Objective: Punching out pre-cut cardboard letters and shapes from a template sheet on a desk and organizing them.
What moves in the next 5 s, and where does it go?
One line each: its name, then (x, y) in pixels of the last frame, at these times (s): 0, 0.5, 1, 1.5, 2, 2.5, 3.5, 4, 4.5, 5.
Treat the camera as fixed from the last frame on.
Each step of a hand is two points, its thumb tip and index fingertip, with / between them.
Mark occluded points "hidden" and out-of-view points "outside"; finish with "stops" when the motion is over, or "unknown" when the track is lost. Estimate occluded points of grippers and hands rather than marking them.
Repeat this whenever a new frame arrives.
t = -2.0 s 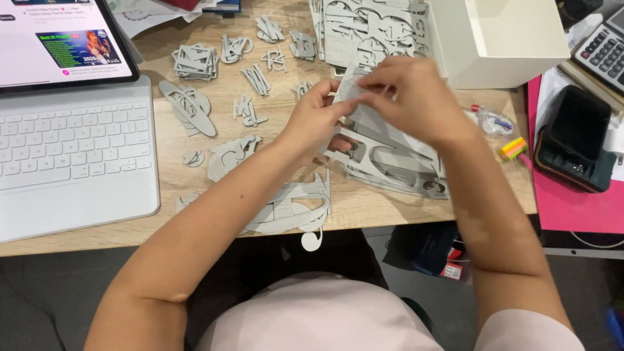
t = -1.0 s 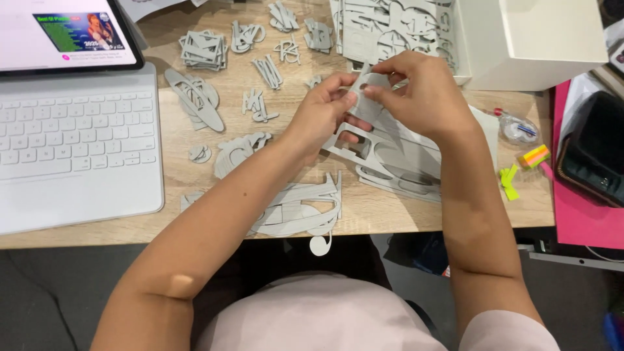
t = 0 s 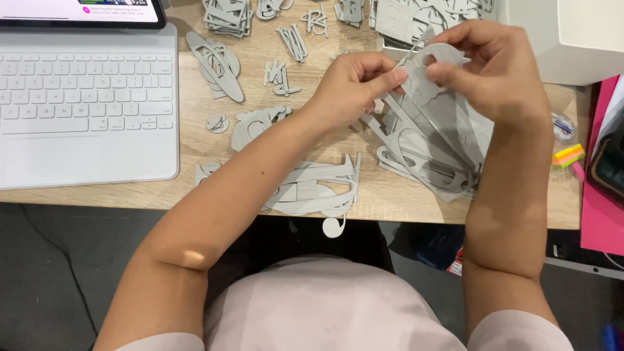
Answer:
grey pre-cut cardboard template sheet: (427, 127) (443, 134) (443, 132) (429, 142) (429, 142) (429, 142) (429, 142) (429, 142) (429, 142) (446, 136)
grey cardboard figure cutout: (442, 84) (471, 67) (489, 81) outside (507, 6) (512, 10) (425, 50) (387, 70) (252, 137) (252, 137)
pile of large cardboard letters: (304, 188) (304, 188) (304, 188) (304, 188) (304, 188) (304, 188) (277, 191) (271, 193) (274, 196) (250, 204)
left hand: (408, 75)/(407, 86) (427, 96)/(430, 104) (429, 112)/(438, 119) (418, 107)/(407, 46) (226, 2)/(217, 27) (247, 7)/(230, 35) (332, 245)/(331, 187) (329, 244)/(332, 209) (308, 232)/(308, 216) (395, 115)/(400, 77)
right hand: (425, 67)/(429, 47) (436, 94)/(437, 78) (497, 78)/(491, 67) outside outside outside (450, 38)/(456, 31) (409, 50)/(411, 40) (341, 66)/(327, 52) (478, 119)/(477, 98)

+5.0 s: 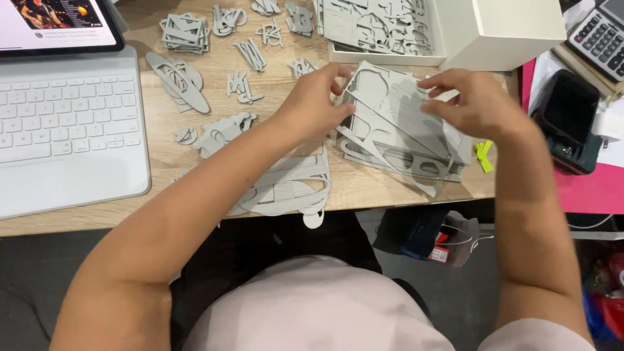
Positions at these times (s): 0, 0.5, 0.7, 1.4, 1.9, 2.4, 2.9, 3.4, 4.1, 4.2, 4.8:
grey pre-cut cardboard template sheet: (398, 122) (377, 102) (321, 145) (241, 202) (244, 202) (244, 204) (240, 205) (239, 203) (240, 206) (242, 207) (249, 204)
small curved cardboard letter: hidden hidden hidden hidden hidden hidden hidden hidden (287, 145) (270, 62) hidden
left hand: (350, 108)/(350, 74) (249, 55)/(321, 58) (275, 137)/(325, 130) (272, 172)/(263, 176) (269, 181)/(270, 185) (262, 189)/(267, 194) (260, 174)/(267, 179) (246, 172)/(249, 161) (245, 172)/(275, 181) (252, 178)/(276, 175) (267, 190)/(253, 182)
right hand: (423, 105)/(420, 87) (407, 72)/(414, 52) (357, 114)/(358, 100) (274, 176)/(270, 164) (275, 181)/(275, 168) (279, 185)/(280, 180) (308, 152)/(318, 151) (314, 117)/(293, 116) (303, 129)/(290, 134) (290, 46)/(275, 59) (228, 92)/(226, 97)

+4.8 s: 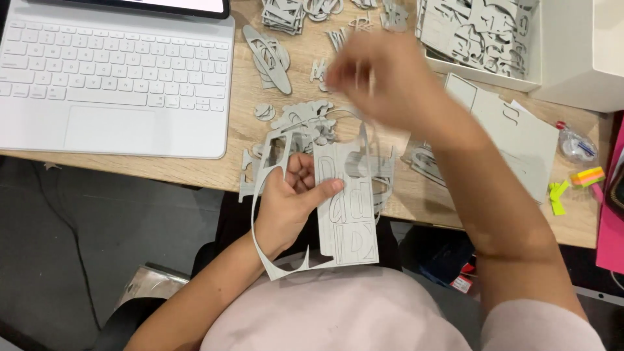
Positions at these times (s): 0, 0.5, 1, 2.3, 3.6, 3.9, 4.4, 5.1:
grey pre-cut cardboard template sheet: (320, 193) (334, 189) (330, 190) (325, 188) (321, 182) (316, 178) (305, 155) (301, 154)
left hand: (339, 184)/(324, 172) (347, 192)/(340, 191) (343, 177)/(344, 187) (338, 181)/(333, 191) (323, 164)/(329, 162) (331, 168)/(324, 157) (344, 183)/(320, 171) (346, 179)/(319, 172)
right hand: (331, 81)/(329, 85) (352, 192)/(354, 178) (348, 187)/(346, 181) (474, 18)/(482, 6) (386, 150)/(395, 137) (348, 200)/(356, 182) (353, 187)/(352, 183) (356, 190)/(356, 178)

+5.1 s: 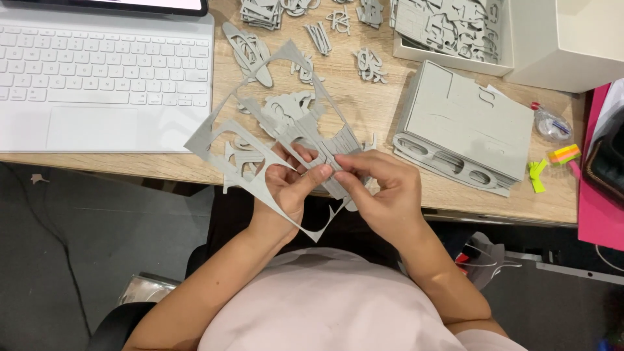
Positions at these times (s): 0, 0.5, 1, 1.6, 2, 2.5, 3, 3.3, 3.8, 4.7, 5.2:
grey pre-cut cardboard template sheet: (283, 139) (284, 141) (286, 145) (290, 161) (290, 149) (289, 151) (274, 139) (264, 139) (259, 137) (253, 143) (258, 141)
thin cardboard letter d: hidden hidden hidden hidden (339, 164) (341, 166) (342, 157) (388, 109) (377, 57) (367, 60) (367, 60)
small grey cardboard letter: hidden hidden hidden hidden hidden hidden hidden hidden hidden (320, 142) (388, 108)
left hand: (328, 162)/(302, 158) (327, 163)/(304, 155) (334, 170)/(309, 157) (348, 163)/(334, 162) (332, 167)/(310, 166) (336, 165)/(316, 153) (314, 145)/(306, 143) (292, 141)/(285, 142) (286, 140)/(281, 146) (319, 147)/(302, 144) (312, 147)/(294, 147)
right hand: (338, 172)/(337, 160) (335, 175)/(336, 166) (342, 172)/(341, 170) (354, 167)/(350, 170) (474, 49)/(464, 62) (357, 147)/(351, 140) (347, 164)/(347, 149) (388, 121)/(398, 107) (379, 59)/(389, 48) (325, 144)/(323, 139) (392, 102)/(386, 104)

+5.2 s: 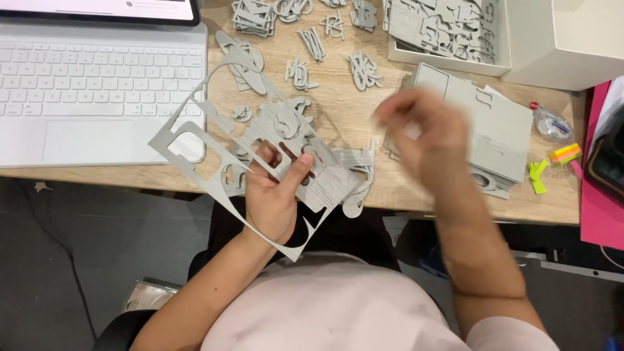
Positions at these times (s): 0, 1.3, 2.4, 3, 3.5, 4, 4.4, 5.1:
grey pre-cut cardboard template sheet: (253, 154) (262, 158) (256, 161) (251, 69) (298, 13) (287, 17) (290, 18) (291, 20)
small grey cardboard letter: (382, 119) (357, 14) (365, 17) (365, 17) hidden hidden hidden hidden
left hand: (308, 159)/(290, 159) (298, 156)/(267, 169) (325, 174)/(307, 148) (352, 114)/(330, 69) (357, 26)/outside (346, 23)/outside (344, 24)/(344, 6) (352, 43)/(354, 28)
right hand: (387, 113)/(381, 116) outside/(356, 5) (337, 172)/(337, 157) (355, 104)/(355, 100) outside (364, 39)/(367, 26) (362, 38)/(370, 27) (392, 37)/(385, 25)

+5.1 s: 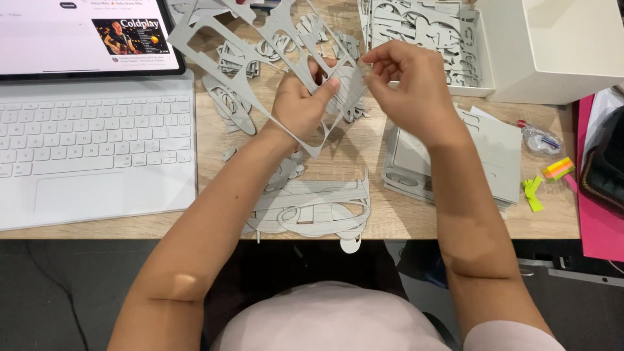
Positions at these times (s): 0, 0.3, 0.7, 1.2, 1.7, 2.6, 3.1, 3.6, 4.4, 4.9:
grey pre-cut cardboard template sheet: (273, 63) (273, 57) (268, 57) (267, 52) (268, 53) (273, 53) (311, 47) (297, 42) (268, 24) (176, 14)
blocky cardboard letter: hidden hidden hidden hidden hidden hidden (347, 88) (350, 85) (379, 80) (296, 69)
left hand: (335, 80)/(336, 65) (327, 70)/(317, 72) (327, 72)/(326, 63) (329, 74)/(324, 53) (321, 63)/(324, 45) (334, 81)/(330, 68) (336, 86)/(339, 76) (332, 75)/(336, 57) (278, 26)/(291, 20) outside
right hand: (372, 73)/(365, 63) (463, 25)/(450, 15) (339, 81)/(338, 69) (352, 75)/(351, 74) (399, 51)/(395, 30) (340, 85)/(346, 84) (384, 80)/(385, 86) (348, 91)/(343, 67) (379, 71)/(383, 61) (298, 47)/(296, 41)

